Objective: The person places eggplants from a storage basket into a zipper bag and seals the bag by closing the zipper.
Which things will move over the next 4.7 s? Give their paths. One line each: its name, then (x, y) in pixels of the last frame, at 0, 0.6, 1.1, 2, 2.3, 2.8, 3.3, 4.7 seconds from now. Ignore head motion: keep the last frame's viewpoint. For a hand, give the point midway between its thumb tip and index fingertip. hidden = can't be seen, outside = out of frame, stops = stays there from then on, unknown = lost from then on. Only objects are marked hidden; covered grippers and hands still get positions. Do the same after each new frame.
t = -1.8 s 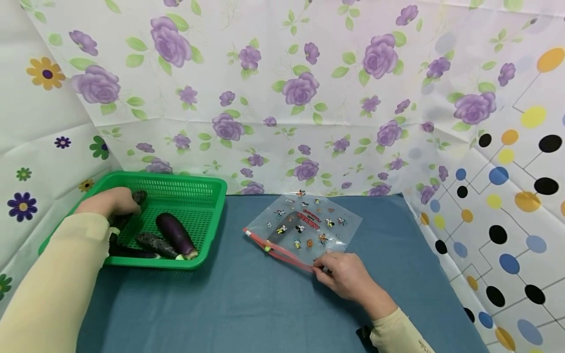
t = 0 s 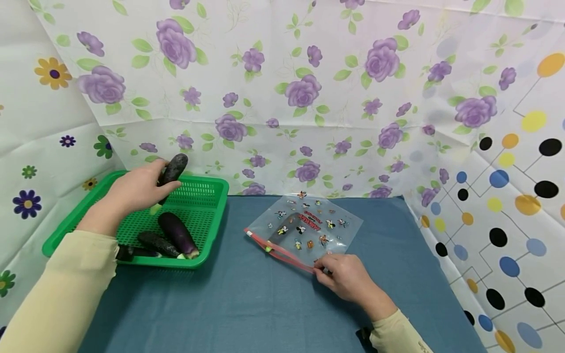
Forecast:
dark speckled eggplant with green stem: (169, 180) (183, 180) (195, 185) (220, 197) (229, 201) (243, 208) (260, 227) (272, 259)
left hand: (176, 176) (192, 177) (204, 181) (228, 194) (236, 198) (250, 206) (268, 222) (279, 256)

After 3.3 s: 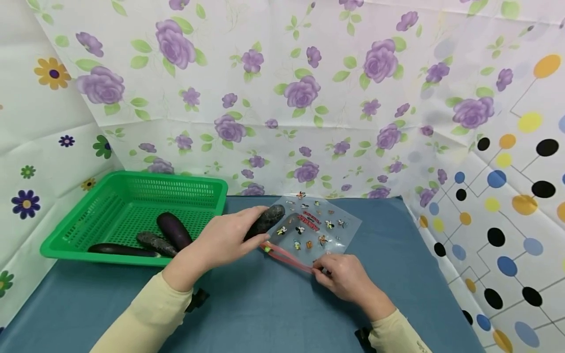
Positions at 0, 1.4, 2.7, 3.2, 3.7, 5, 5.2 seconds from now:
dark speckled eggplant with green stem: (259, 227) (271, 259) (260, 264) (261, 260) (263, 258) (266, 254) (267, 253)
left hand: (267, 222) (278, 256) (264, 264) (264, 264) (266, 263) (265, 249) (264, 248)

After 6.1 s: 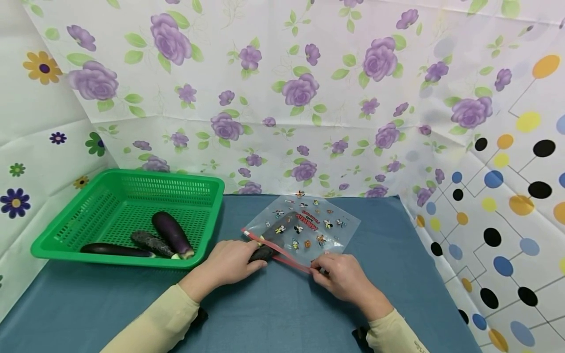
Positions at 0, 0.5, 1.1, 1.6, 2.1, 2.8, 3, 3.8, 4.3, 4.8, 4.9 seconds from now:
dark speckled eggplant with green stem: (268, 249) (271, 246) (273, 244) (275, 240) (278, 239) (279, 237) (280, 237) (281, 236) (281, 236) stops

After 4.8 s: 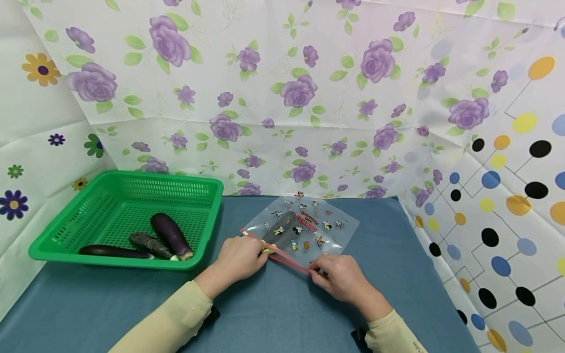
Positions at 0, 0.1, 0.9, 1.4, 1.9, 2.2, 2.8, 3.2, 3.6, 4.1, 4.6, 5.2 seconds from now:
left hand: (259, 255) (259, 254) (260, 249) (259, 249) (261, 250) (259, 248) (265, 232) (256, 221) (241, 213) (219, 204) (202, 203) (190, 208)

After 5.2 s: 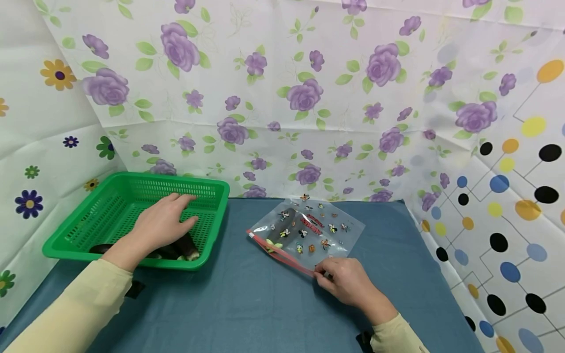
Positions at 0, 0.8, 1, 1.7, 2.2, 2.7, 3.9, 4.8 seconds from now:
plump purple eggplant: (184, 243) (184, 243) (184, 243) (181, 236) (182, 236) (182, 236) (181, 236) (178, 228)
left hand: (197, 209) (189, 221) (188, 222) (183, 229) (181, 229) (180, 231) (180, 232) (179, 227)

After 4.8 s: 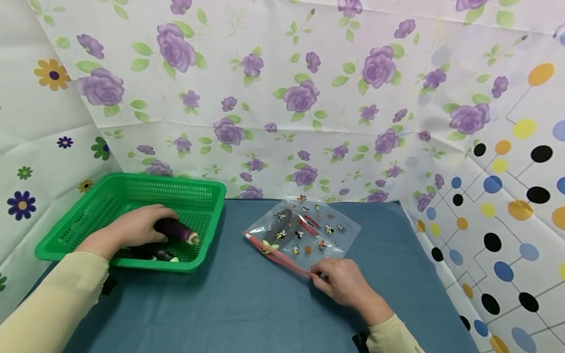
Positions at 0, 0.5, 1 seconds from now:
plump purple eggplant: (174, 229) (181, 225) (185, 216)
left hand: (175, 228) (184, 225) (188, 216)

